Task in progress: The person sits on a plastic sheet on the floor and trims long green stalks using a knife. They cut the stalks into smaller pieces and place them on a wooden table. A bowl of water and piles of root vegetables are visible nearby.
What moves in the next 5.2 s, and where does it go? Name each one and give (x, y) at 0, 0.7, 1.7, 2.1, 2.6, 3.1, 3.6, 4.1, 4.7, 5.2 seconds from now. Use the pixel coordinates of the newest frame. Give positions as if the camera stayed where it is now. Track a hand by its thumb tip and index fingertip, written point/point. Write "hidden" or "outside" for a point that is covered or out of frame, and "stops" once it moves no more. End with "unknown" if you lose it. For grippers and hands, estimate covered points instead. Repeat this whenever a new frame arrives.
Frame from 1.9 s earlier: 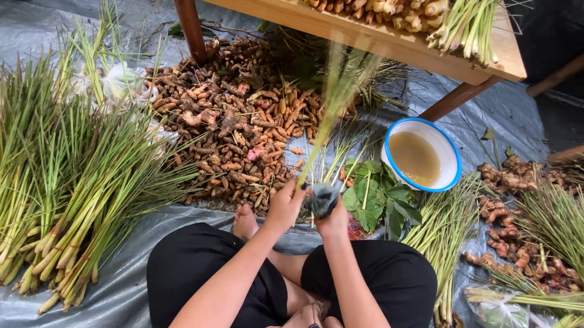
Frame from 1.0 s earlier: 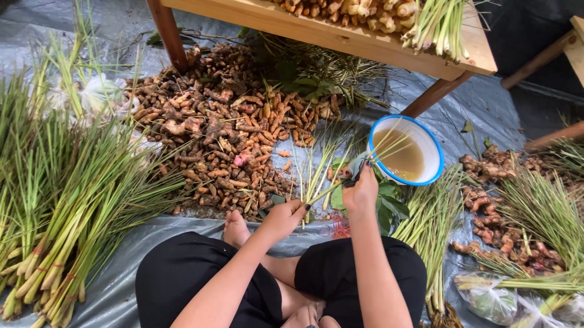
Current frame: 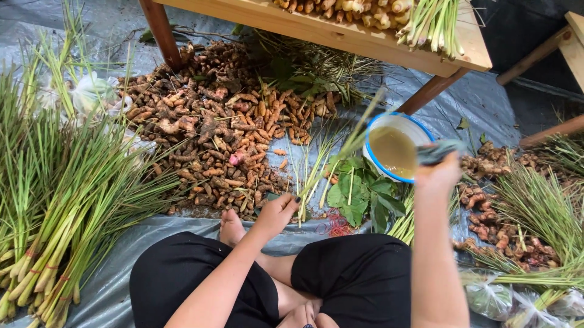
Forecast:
grey-blue cloth: (438, 152) (335, 164) (308, 174) (295, 183) (305, 190) (297, 206) (304, 205) (308, 192) (349, 180) (388, 162)
thick lemongrass stalk: (342, 152) (345, 148) (337, 114) (316, 108) (303, 116) (235, 120) (281, 113) (336, 156) (353, 177) (354, 179)
left hand: (297, 198)/(298, 210) (300, 201)/(305, 213) (298, 199)/(302, 201) (296, 200)/(290, 202) (282, 194)/(290, 179) (290, 186)/(297, 185) (287, 187)/(295, 190) (296, 202)/(298, 196) (294, 208)/(294, 200) (293, 207)/(292, 198)
right hand: (454, 147)/(450, 149) (353, 154)/(337, 158) (321, 160)/(313, 160) (306, 175)/(296, 180) (318, 178)/(307, 187) (307, 188)/(298, 191) (321, 196)/(310, 195) (318, 183)/(313, 179) (359, 176)/(355, 169) (403, 156)/(395, 153)

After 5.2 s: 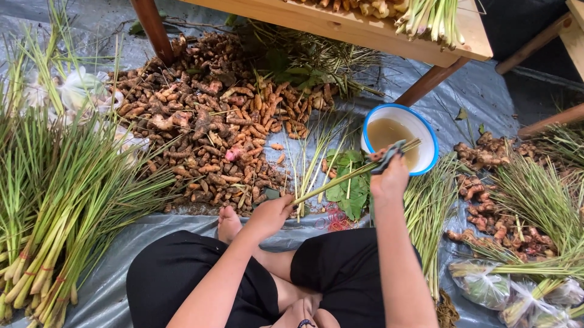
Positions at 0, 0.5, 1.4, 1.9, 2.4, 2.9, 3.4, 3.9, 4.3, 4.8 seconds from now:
grey-blue cloth: (388, 157) (443, 162) (343, 154) (330, 164) (295, 183) (298, 199) (293, 208) (295, 217) (292, 227) (292, 223)
thick lemongrass stalk: (353, 174) (339, 166) (354, 140) (351, 128) (328, 106) (275, 110) (227, 122) (224, 130) (254, 127) (248, 133)
left hand: (290, 204)/(290, 195) (289, 201)/(289, 193) (292, 219)/(294, 213) (296, 210)/(302, 213) (292, 200)/(295, 207) (292, 186)/(292, 173) (272, 179)/(276, 177) (275, 183)/(278, 184) (284, 188)/(289, 189) (288, 188)/(293, 189)
right hand: (403, 150)/(395, 147) (458, 155)/(451, 157) (357, 142)/(348, 143) (344, 150)/(332, 152) (306, 175)/(299, 179) (302, 195)/(294, 205) (294, 207)/(288, 200) (301, 203)/(293, 210) (296, 207)/(295, 223) (296, 205)/(297, 218)

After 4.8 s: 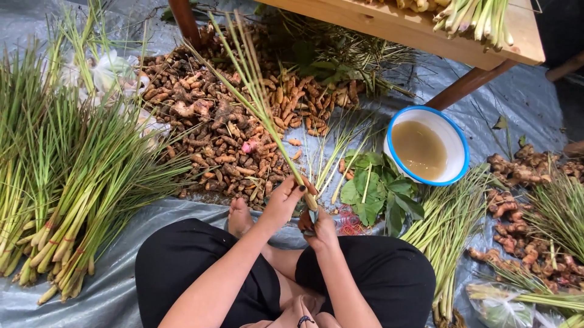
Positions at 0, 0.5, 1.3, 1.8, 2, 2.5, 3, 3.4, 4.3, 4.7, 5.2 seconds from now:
grey-blue cloth: (307, 221) (308, 218) (305, 224) (424, 113) (408, 132) (377, 169) (355, 195) (363, 202) (385, 190) (378, 193) (378, 190)
thick lemongrass stalk: (269, 126) (253, 123) (297, 103) outside outside (475, 3) hidden hidden hidden hidden hidden
left hand: (305, 186)/(310, 188) (289, 173)/(294, 174) (298, 192)/(304, 180) (296, 199)/(306, 199) (299, 200)/(305, 201) (300, 198)/(305, 201) (299, 175)/(304, 178) (303, 183)/(303, 183) (339, 192)/(337, 188) (341, 192)/(337, 189) (338, 186)/(335, 187)
right hand: (313, 203)/(312, 217) (307, 223)/(304, 202) (308, 216)/(303, 215) (435, 98)/(428, 99) (457, 59)/(450, 66) (451, 60)/(445, 77) (357, 182)/(358, 179) (369, 192)/(369, 190) (404, 191)/(393, 187) (397, 194)/(386, 191) (395, 190)/(386, 190)

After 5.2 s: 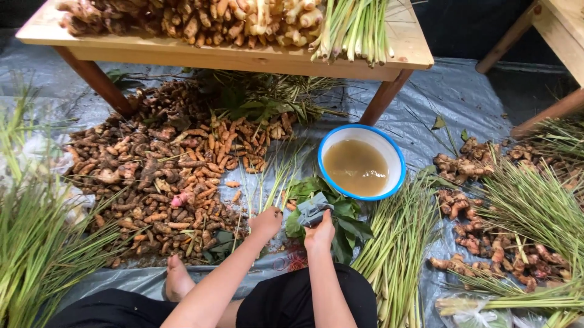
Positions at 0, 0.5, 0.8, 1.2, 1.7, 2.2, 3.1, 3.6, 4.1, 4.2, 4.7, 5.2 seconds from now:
grey-blue cloth: (313, 210) (278, 222) (253, 238) (248, 245) (275, 217) (356, 181) (221, 231) (241, 206) (217, 229) (216, 227) (215, 241) (207, 260)
thin lemongrass stalk: (284, 196) (280, 199) (270, 218) (267, 219) (269, 221) (274, 228) (226, 196) (236, 172) (217, 162) (212, 162) (162, 165) (131, 176)
left hand: (277, 213)/(278, 213) (257, 235)/(259, 233) (231, 262)/(235, 255) (220, 267)/(226, 264) (208, 277)/(219, 275) (211, 279)/(219, 285) (209, 253)/(216, 260) (218, 273)/(222, 276) (213, 253)/(216, 260) (206, 254)/(209, 257) (179, 237)/(191, 229) (167, 233)/(172, 234)
right hand: (330, 207)/(321, 207) (291, 214)/(283, 216) (267, 234)/(262, 235) (255, 233)/(254, 238) (283, 206)/(281, 211) (372, 172)/(368, 173) (224, 217)/(223, 222) (244, 190)/(243, 194) (219, 214)/(219, 221) (218, 221)/(219, 225) (219, 234)/(217, 231) (210, 255)/(206, 251)

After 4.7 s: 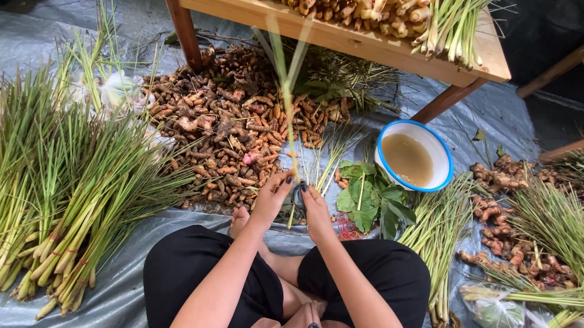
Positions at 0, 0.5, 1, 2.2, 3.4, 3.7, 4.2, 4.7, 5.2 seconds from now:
grey-blue cloth: (299, 195) (290, 210) (300, 211) (357, 197) (331, 199) (332, 188) (340, 176) (320, 184) (312, 191)
thin lemongrass stalk: (289, 118) (266, 121) (271, 128) (354, 197) (344, 153) (354, 155) (358, 146) (348, 133) (332, 119)
left hand: (290, 180)/(295, 177) (284, 174)/(286, 176) (298, 188)/(302, 184) (294, 230)/(296, 236) (305, 210)/(310, 212) (308, 215)/(313, 220) (312, 216)/(315, 222) (308, 209)/(311, 214) (295, 202)/(299, 195)
right hand: (306, 189)/(300, 187) (295, 206)/(289, 203) (306, 201)/(299, 198) (366, 192)/(362, 189) (351, 193)/(342, 191) (343, 180)/(341, 173) (349, 166)/(345, 161) (330, 173)/(324, 171) (319, 186)/(309, 186)

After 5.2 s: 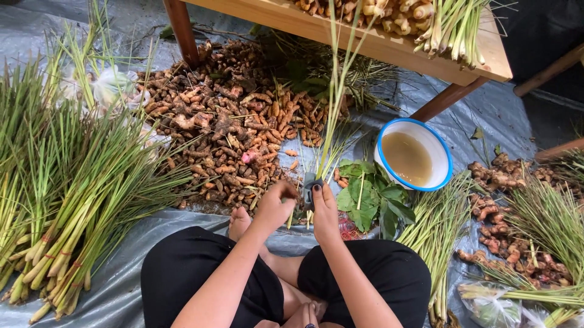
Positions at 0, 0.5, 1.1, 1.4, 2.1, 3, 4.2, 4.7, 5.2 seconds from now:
grey-blue cloth: (312, 191) (291, 209) (297, 212) (300, 217) (322, 205) (393, 184) (318, 194) (342, 187) (373, 163)
thin lemongrass stalk: (332, 118) (273, 124) (269, 130) (276, 129) (344, 178) (364, 193) (352, 170) (346, 185) (344, 185)
left hand: (294, 202)/(298, 195) (291, 180)/(297, 183) (296, 189)/(297, 173) (296, 192)/(299, 176) (308, 215)/(308, 209) (300, 215)/(300, 225) (299, 203)/(304, 211) (289, 211)/(292, 216) (281, 225)/(278, 228)
right hand: (318, 186)/(309, 186) (296, 204)/(288, 200) (301, 205)/(296, 210) (309, 208)/(299, 217) (326, 202)/(325, 200) (411, 175)/(404, 175) (332, 194)/(325, 189) (349, 184)/(345, 182) (381, 158)/(375, 160)

